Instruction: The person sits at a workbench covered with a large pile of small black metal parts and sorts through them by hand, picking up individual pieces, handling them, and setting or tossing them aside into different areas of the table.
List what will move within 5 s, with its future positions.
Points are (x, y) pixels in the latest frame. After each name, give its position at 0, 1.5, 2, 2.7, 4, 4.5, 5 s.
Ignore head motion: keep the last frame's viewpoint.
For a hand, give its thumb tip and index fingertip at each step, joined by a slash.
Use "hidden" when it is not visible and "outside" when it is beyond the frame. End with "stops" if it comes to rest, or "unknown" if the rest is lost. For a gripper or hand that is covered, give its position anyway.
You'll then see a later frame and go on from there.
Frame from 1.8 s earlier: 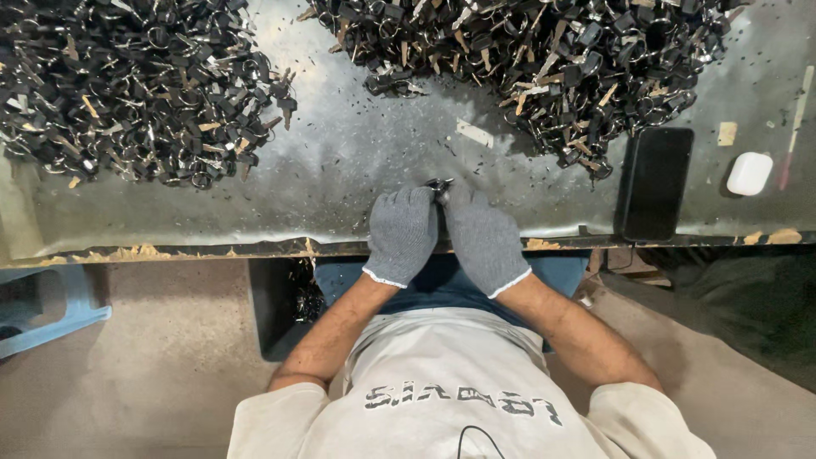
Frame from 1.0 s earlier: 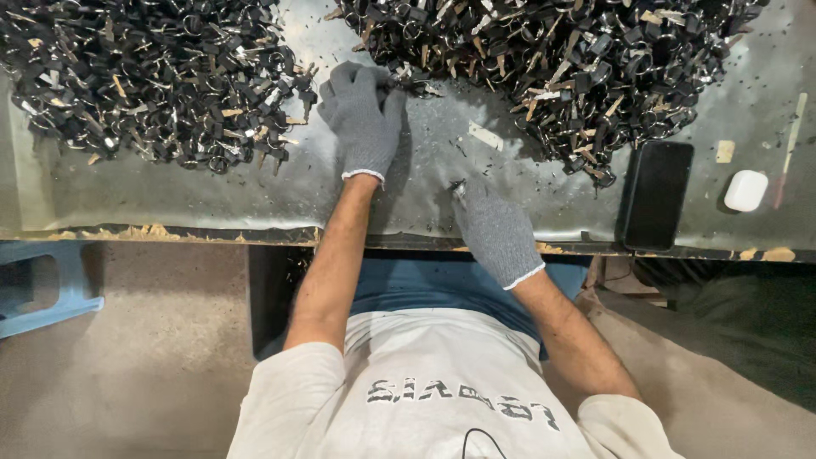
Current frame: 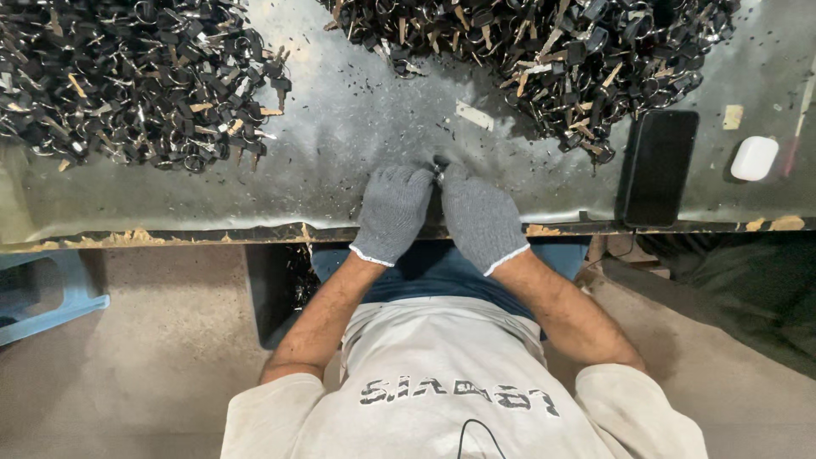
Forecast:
black-headed keys on a ring: (439, 168) (438, 178) (442, 165) (437, 161) (442, 168) (428, 176) (376, 147)
left hand: (428, 188)/(428, 177) (421, 182)/(444, 150) (426, 183)/(423, 171) (425, 182)/(420, 151) (422, 187)/(420, 175) (428, 201)/(425, 197) (378, 148)/(369, 153)
right hand: (453, 192)/(457, 170) (426, 224)/(436, 200) (445, 195)/(455, 167) (457, 194)/(459, 171) (452, 197)/(464, 167) (447, 201)/(458, 190) (450, 192)/(462, 160)

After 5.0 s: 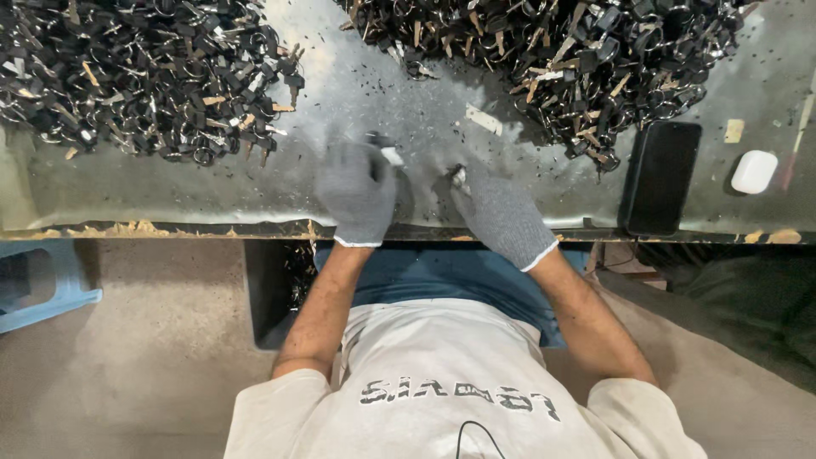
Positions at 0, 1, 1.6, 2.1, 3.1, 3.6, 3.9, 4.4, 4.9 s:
black-headed keys on a ring: (384, 148) (286, 115) stops
black-headed keys on a ring: (416, 68) (448, 162) (446, 164) (450, 158) (447, 160) (449, 161) (445, 164) (448, 162) (442, 165)
left hand: (386, 149)/(377, 154) (428, 182)/(422, 156) (433, 180)/(437, 163) (436, 175)/(438, 161) (434, 179)/(437, 164) (430, 189)/(436, 170) (428, 189)/(437, 166) (427, 186)/(447, 156) (431, 188)/(426, 182)
right hand: (455, 195)/(468, 164) (454, 209)/(471, 171) (449, 192)/(460, 176) (473, 190)/(474, 163) (449, 187)/(465, 178) (458, 189)/(472, 179) (453, 188)/(468, 178) (455, 198)/(465, 179) (459, 204)/(472, 190)

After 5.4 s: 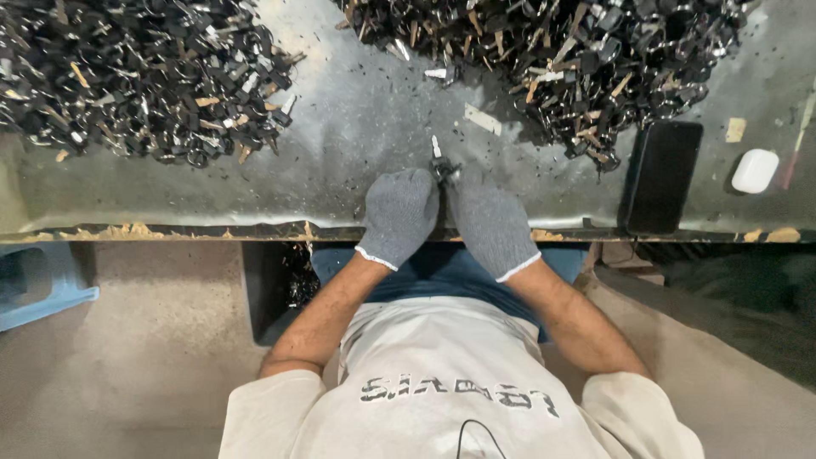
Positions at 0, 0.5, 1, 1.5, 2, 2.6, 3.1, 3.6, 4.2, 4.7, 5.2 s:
black-headed keys on a ring: (446, 74) (446, 74) (446, 74) (446, 74) (446, 74) (446, 74) (446, 74) (446, 74) (451, 163) (458, 161) (452, 158)
left hand: (434, 190)/(425, 189) (440, 186)/(433, 183) (430, 182)/(427, 155) (428, 185)/(433, 173) (432, 189)/(435, 177) (429, 192)/(429, 173) (428, 200)/(422, 198) (397, 102)/(400, 92) (435, 184)/(436, 155) (435, 185)/(437, 172) (435, 180)/(436, 165)
right hand: (458, 190)/(471, 175) (465, 193)/(473, 161) (458, 203)/(470, 156) (451, 195)/(465, 179) (453, 190)/(465, 171) (451, 190)/(465, 165) (441, 207)/(451, 199) (448, 191)/(466, 168) (459, 202)/(470, 173) (458, 191)/(464, 183) (465, 191)/(472, 169)

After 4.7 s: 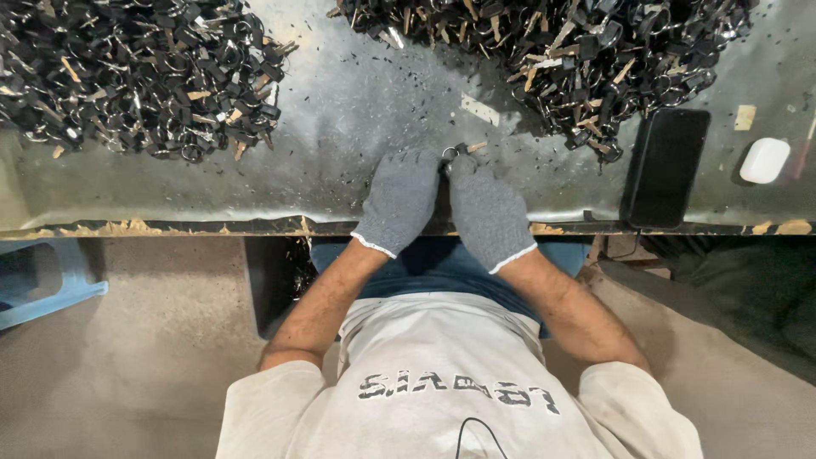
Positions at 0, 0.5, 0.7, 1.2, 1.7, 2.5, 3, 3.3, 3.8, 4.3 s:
left hand: (434, 177)/(436, 164) (433, 173)/(435, 157) (434, 173)/(433, 163) (431, 183)/(433, 165) (437, 183)/(440, 162) (432, 182)/(438, 158) (439, 176)/(438, 154) (438, 148)/(452, 130) (430, 167)/(433, 153) (427, 176)/(436, 148)
right hand: (457, 184)/(463, 175) (464, 183)/(471, 160) (474, 182)/(475, 164) (466, 192)/(473, 160) (460, 184)/(470, 153) (460, 176)/(471, 158) (463, 180)/(480, 154) (444, 204)/(458, 186) (448, 181)/(464, 161) (456, 178)/(471, 170)

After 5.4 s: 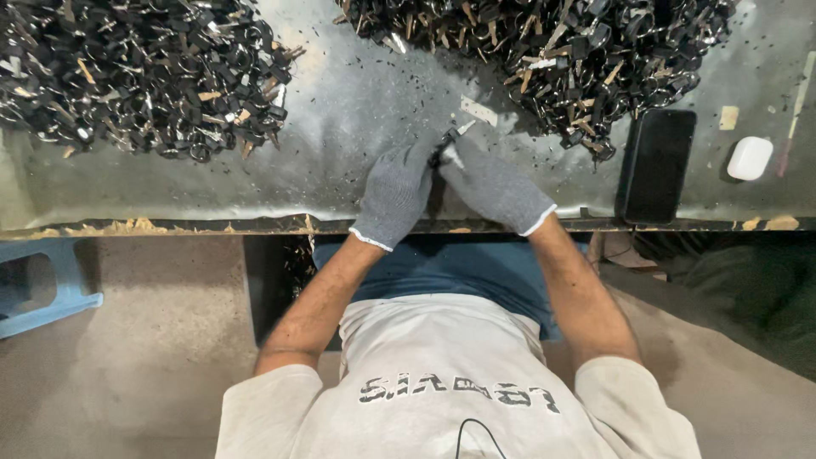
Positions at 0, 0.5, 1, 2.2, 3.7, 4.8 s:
black-headed keys on a ring: (393, 38) (393, 38) (393, 38) (390, 38) (434, 165) (445, 176)
left hand: (426, 175)/(433, 142) (432, 181)/(426, 178) (432, 174)/(423, 177) (398, 48)/(387, 34) (427, 189)/(428, 173) (433, 194)/(425, 194)
right hand: (446, 165)/(459, 148) (451, 183)/(462, 155) (455, 175)/(462, 156) (451, 182)/(462, 158) (461, 178)/(474, 160) (454, 202)/(464, 189)

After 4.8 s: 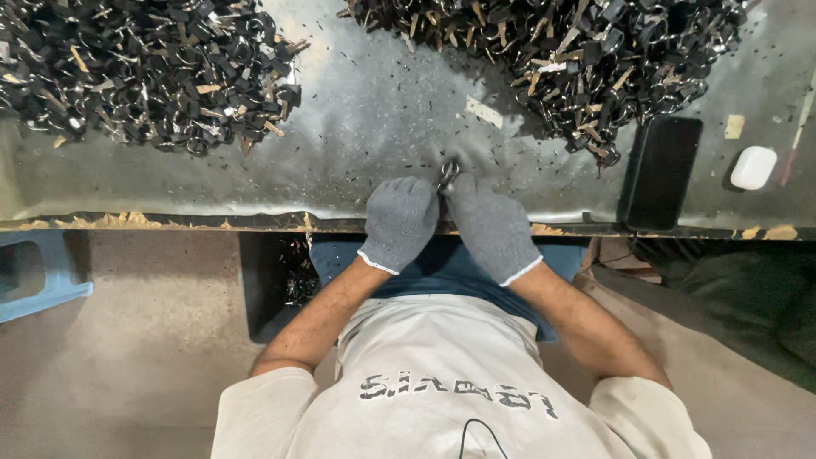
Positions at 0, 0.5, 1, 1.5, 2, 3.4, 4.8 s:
black-headed keys on a ring: (447, 176) (441, 173) (435, 156) (438, 158) (439, 157) (441, 162) (429, 170)
left hand: (435, 194)/(427, 194) (424, 174)/(458, 150) (438, 184)/(418, 161) (420, 181)/(419, 171) (424, 182)/(422, 169) (424, 186)/(425, 180) (425, 195)/(420, 190)
right hand: (455, 202)/(466, 189) (429, 230)/(439, 208) (449, 206)/(466, 186) (443, 187)/(450, 178) (453, 185)/(455, 169) (449, 188)/(459, 165) (439, 203)/(451, 190)

